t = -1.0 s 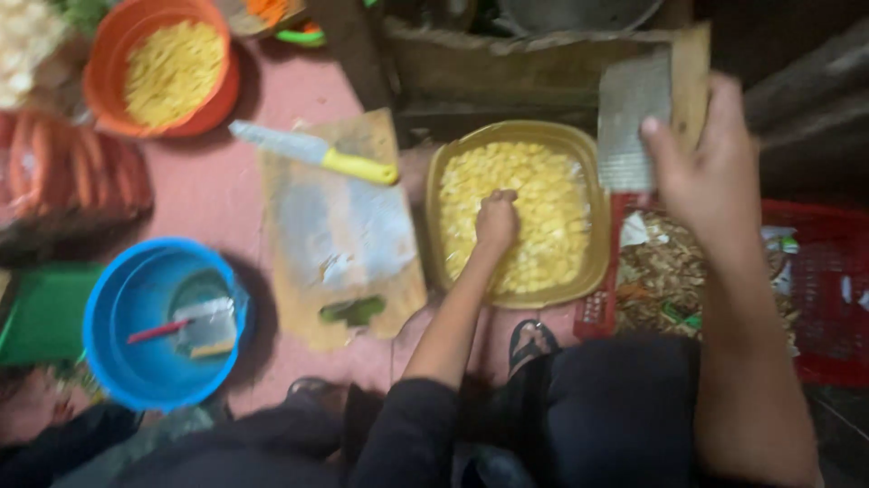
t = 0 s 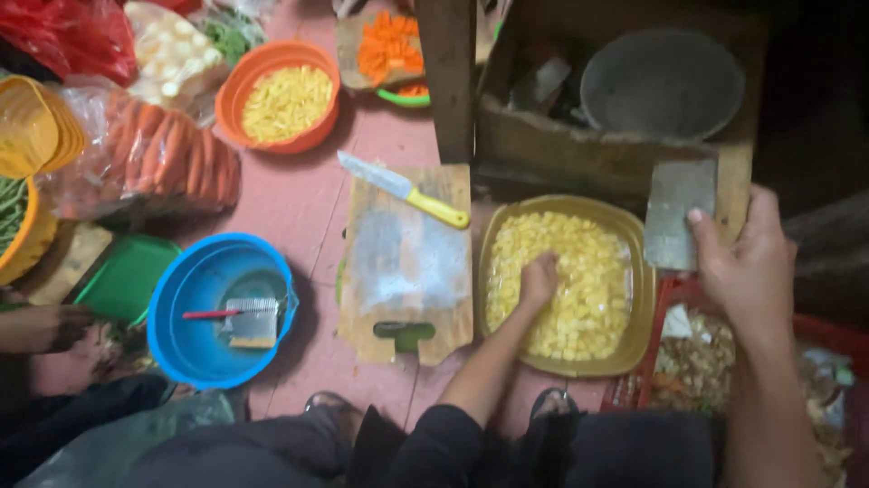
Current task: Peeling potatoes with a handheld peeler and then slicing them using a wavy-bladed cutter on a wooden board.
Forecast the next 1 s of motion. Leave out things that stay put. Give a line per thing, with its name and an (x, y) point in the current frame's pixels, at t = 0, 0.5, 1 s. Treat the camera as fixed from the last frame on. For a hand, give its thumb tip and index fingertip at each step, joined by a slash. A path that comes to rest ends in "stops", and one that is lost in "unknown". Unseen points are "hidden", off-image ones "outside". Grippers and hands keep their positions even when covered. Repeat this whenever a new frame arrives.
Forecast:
wavy-bladed cutter with wooden handle: (694, 210) (795, 286) (754, 262)
left hand: (551, 264)/(558, 258) (515, 296)/(488, 303) (532, 276)/(543, 283)
right hand: (702, 220)/(728, 194) (791, 291)/(820, 278) (759, 272)/(783, 258)

